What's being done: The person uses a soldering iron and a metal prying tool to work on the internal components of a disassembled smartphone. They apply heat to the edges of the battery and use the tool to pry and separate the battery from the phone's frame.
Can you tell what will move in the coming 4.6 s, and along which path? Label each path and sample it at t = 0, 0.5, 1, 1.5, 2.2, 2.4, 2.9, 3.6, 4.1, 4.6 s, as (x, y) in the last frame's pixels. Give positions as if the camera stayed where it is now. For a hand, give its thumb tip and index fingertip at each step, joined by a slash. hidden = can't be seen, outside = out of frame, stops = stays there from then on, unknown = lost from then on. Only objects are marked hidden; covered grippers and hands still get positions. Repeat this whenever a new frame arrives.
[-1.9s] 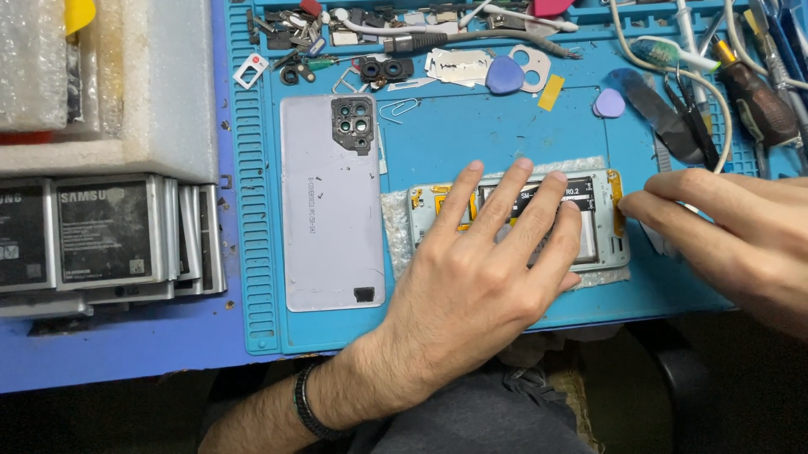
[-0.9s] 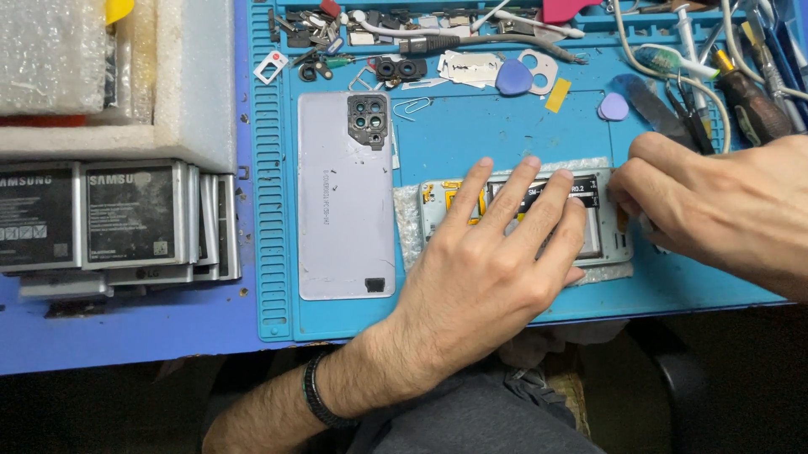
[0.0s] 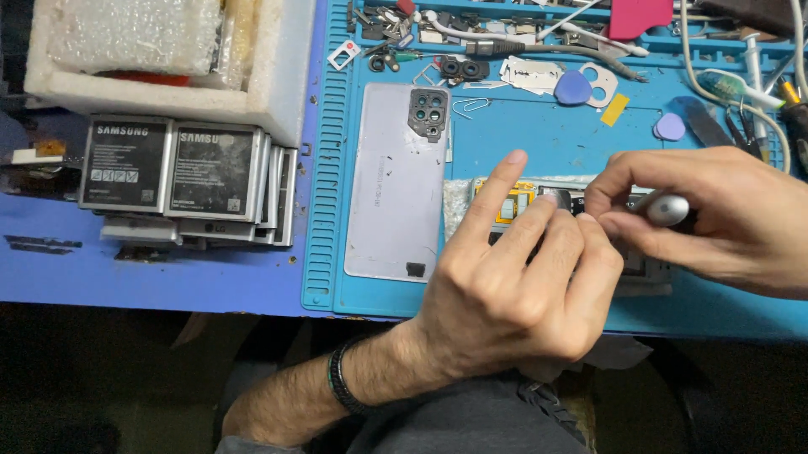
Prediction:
slim dark gray precision screwdriver: (664, 209) (789, 133) outside outside outside outside outside outside (785, 144) (777, 154)
left hand: (589, 228)/(577, 242) (417, 159)/(404, 187) (533, 190)/(520, 180) (686, 234)/(705, 165) (777, 189)/(802, 157) outside/(764, 163) (657, 289)/(683, 167) (650, 271)/(669, 230) stops
right hand: (606, 222)/(600, 228) outside/(792, 68) outside outside outside (801, 140)/outside outside outside outside outside

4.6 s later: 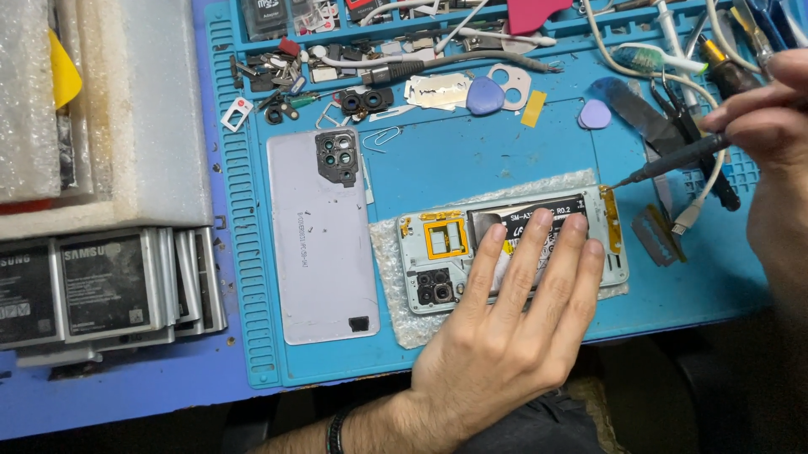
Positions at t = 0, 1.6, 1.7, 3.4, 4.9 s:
slim dark gray precision screwdriver: (688, 154) (735, 134) (712, 141) (655, 163) (655, 163)
brown-handled screwdriver with gold collar: (730, 76) (730, 76) (730, 76) hidden (756, 189)
right hand: (769, 121)/(742, 87) (773, 113)/(746, 72) (710, 162)/(690, 99) unknown

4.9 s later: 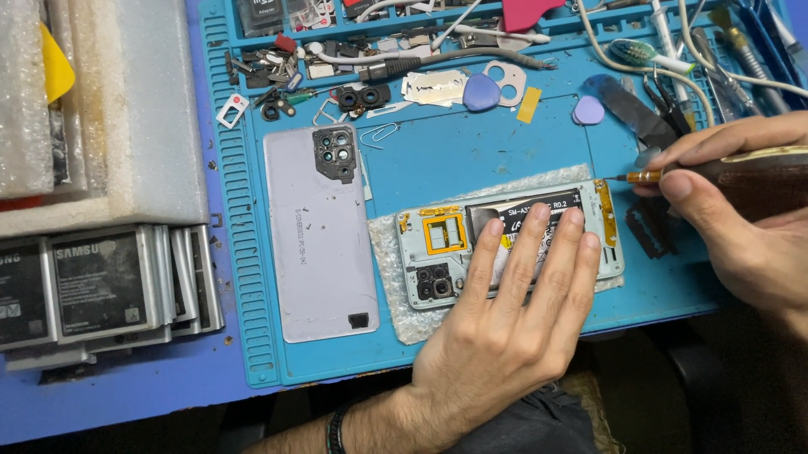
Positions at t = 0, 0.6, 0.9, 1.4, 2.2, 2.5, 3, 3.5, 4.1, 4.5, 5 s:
brown-handled screwdriver with gold collar: (747, 179) (747, 177) (750, 174) (747, 178) (746, 176) (748, 176) (744, 180) (744, 177) (761, 176) (725, 100) (697, 103)
right hand: (657, 172)/(673, 164) (658, 172)/(674, 157) (660, 169)/(672, 160) (659, 173)/(676, 156) (659, 170)/(676, 154) (656, 170)/(674, 159) (656, 169)/(664, 173) (660, 170)/(678, 155) (746, 141)/(733, 127) (709, 141)/(763, 96) (611, 177)/(607, 176)

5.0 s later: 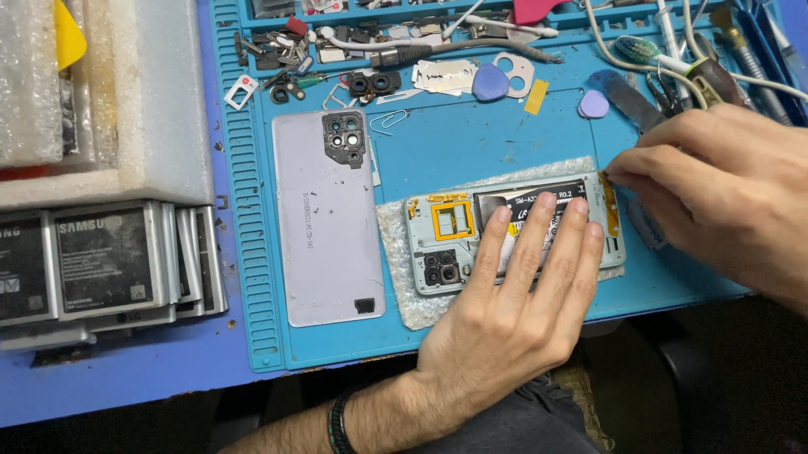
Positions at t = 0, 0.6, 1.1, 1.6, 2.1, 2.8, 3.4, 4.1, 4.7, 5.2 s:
black metal tweezers: (669, 100) (669, 100) (669, 100) (669, 100) (669, 100) (669, 100) (669, 100) (673, 119) (770, 70) hidden
left hand: (585, 283)/(599, 228) (584, 289)/(598, 229) (581, 287)/(598, 230) (583, 286)/(599, 228) (581, 284)/(598, 225) (581, 286)/(599, 224) (581, 286)/(602, 230) (582, 287)/(602, 229) (606, 312)/(604, 227) (693, 232)/(681, 209)
right hand: (617, 164)/(614, 162) (639, 157)/(638, 174) (647, 165)/(625, 163) (620, 178)/(619, 159) (612, 170)/(618, 155) (612, 169)/(618, 155) (693, 153)/(700, 134) (658, 122)/(668, 89) (768, 85)/(753, 36) (678, 231)/(713, 207)

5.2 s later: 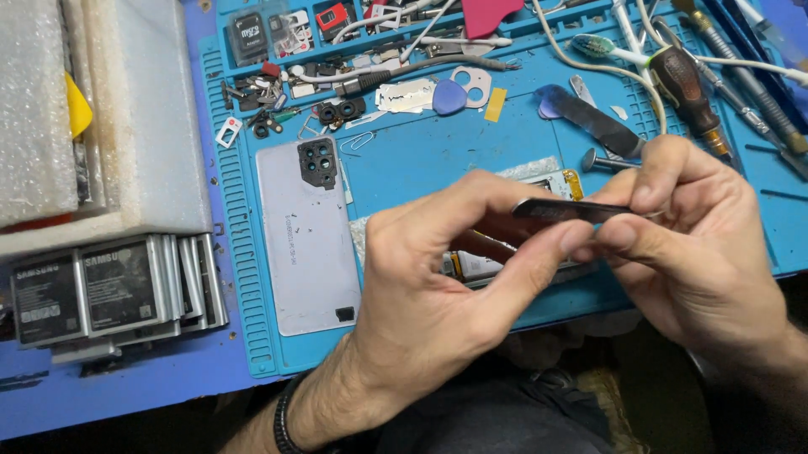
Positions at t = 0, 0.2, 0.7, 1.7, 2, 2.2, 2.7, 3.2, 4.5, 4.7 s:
slim dark gray precision screwdriver: (616, 165) (616, 165) (657, 177) (748, 171) (685, 146) (664, 110) (655, 125) (633, 138) (671, 121) (669, 123)
black metal tweezers: (581, 211) (554, 199) (519, 134) (524, 137) (523, 142) (520, 140) (521, 141) (522, 146) (504, 146) (507, 144)
left hand: (580, 236)/(569, 216) (599, 206)/(600, 182) (552, 156)/(537, 140) (554, 158)/(537, 145) (554, 164)/(536, 149) (551, 161)/(536, 147) (553, 161)/(537, 144) (552, 166)/(534, 144) (543, 165)/(528, 148) (546, 165)/(531, 152)
right hand: (605, 232)/(642, 205) (578, 213)/(611, 165) (653, 195)/(656, 160) (764, 158)/(685, 161) (672, 151)/(657, 129) (628, 123)/(634, 102) (633, 128)/(626, 119) (645, 121)/(671, 63) (749, 84)/(710, 70) (748, 89)/(707, 64)

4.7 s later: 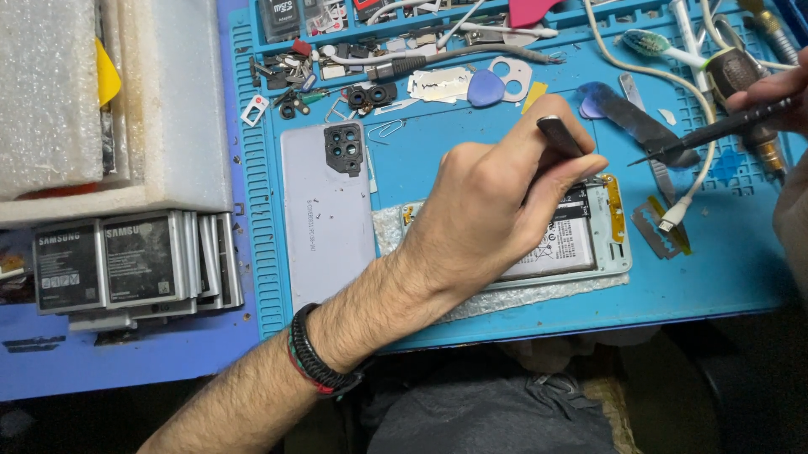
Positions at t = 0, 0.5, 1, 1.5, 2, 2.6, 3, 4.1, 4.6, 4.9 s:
slim dark gray precision screwdriver: (722, 129) (714, 143) (704, 138) (706, 139) (705, 141) (709, 132) (708, 129) (755, 131) (664, 194) (674, 206)
black metal tweezers: (563, 140) (577, 152) (572, 147) (572, 146) (574, 152) (583, 151) (597, 168) (585, 180) (591, 356) (566, 418)
left hand: (597, 166)/(582, 150) (605, 175)/(582, 161) (599, 173)/(575, 156) (599, 174)/(571, 161) (600, 175)/(575, 159) (605, 175)/(580, 155) (610, 182)/(589, 176) (607, 178)/(575, 183) (572, 278)/(583, 303) (604, 376)/(603, 401)
right hand: outside/(768, 68) outside/(766, 76) (785, 120)/(740, 101) (787, 113)/(749, 92) (761, 148)/(732, 131) (788, 104)/(730, 64) (785, 110)/(730, 48) (799, 165)/(759, 98) (668, 164)/(615, 162) (670, 167)/(623, 163)

